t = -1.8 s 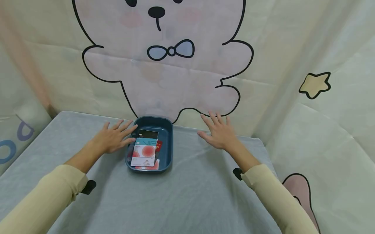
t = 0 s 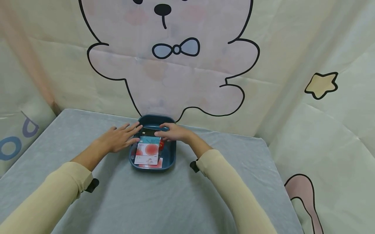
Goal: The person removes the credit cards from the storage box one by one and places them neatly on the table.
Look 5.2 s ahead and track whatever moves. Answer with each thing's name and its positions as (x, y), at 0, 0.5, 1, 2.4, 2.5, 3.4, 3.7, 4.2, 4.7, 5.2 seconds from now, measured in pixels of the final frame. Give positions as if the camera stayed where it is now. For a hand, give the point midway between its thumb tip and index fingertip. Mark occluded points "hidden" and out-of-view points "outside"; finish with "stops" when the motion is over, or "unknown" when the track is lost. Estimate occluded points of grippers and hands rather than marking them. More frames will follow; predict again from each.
teal VIP card: (149, 140) (149, 140) (150, 140) (148, 137) (148, 137) (159, 127) (168, 124) (185, 121) (192, 128) (192, 136)
right hand: (159, 131) (156, 130) (156, 130) (157, 130) (157, 130) (166, 118) (176, 115) (194, 113) (201, 122) (202, 132)

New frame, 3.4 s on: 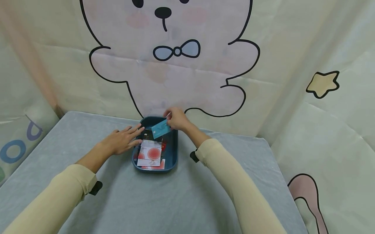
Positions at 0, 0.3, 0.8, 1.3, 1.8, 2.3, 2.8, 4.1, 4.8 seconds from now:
teal VIP card: (161, 129) (170, 126) (186, 122) (193, 129) (193, 137) stops
right hand: (168, 119) (178, 116) (195, 113) (203, 122) (204, 132) (205, 135) (204, 130) (165, 123) (160, 128)

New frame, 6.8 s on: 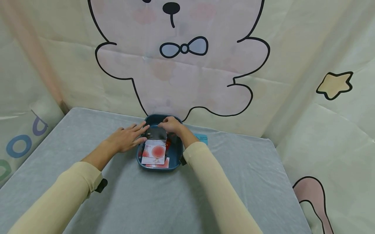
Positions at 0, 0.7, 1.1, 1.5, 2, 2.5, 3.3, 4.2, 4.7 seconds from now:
black credit card: (156, 133) (155, 133) (157, 134) (167, 126) (190, 121) (207, 127) (218, 138) (221, 141) (218, 141)
right hand: (162, 124) (162, 125) (164, 123) (174, 117) (198, 117) (215, 124) (228, 134) (231, 139) (229, 134)

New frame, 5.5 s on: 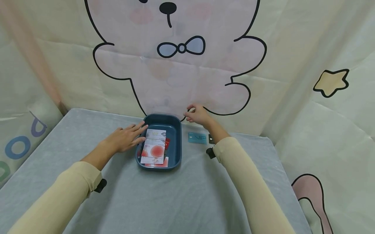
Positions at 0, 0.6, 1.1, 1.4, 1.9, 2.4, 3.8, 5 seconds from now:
white patterned card: (156, 135) (156, 135) (156, 135) (156, 135) (155, 134) (155, 133) (153, 135) (166, 132)
right hand: (188, 111) (174, 119) (166, 126) (165, 127) (162, 130) (161, 129) (160, 130) (174, 127)

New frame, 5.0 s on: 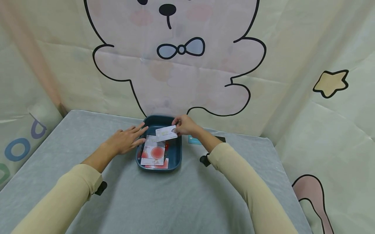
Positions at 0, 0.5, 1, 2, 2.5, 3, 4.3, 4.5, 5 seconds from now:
white patterned card: (166, 133) (174, 134) (188, 136) (200, 150) (201, 151) stops
right hand: (174, 128) (184, 129) (198, 132) (209, 147) (209, 149) (207, 140) (163, 133) stops

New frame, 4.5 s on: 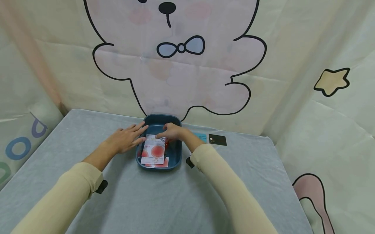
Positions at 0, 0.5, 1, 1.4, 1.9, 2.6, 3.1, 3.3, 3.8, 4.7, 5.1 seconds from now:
white patterned card: (155, 140) (155, 140) (154, 139) (154, 139) (154, 140) (154, 139) (153, 141) (153, 140) (155, 141) (171, 137) (190, 137)
right hand: (161, 134) (160, 133) (162, 132) (163, 130) (164, 131) (162, 132) (161, 135) (161, 135) (162, 135) (179, 131) (199, 131)

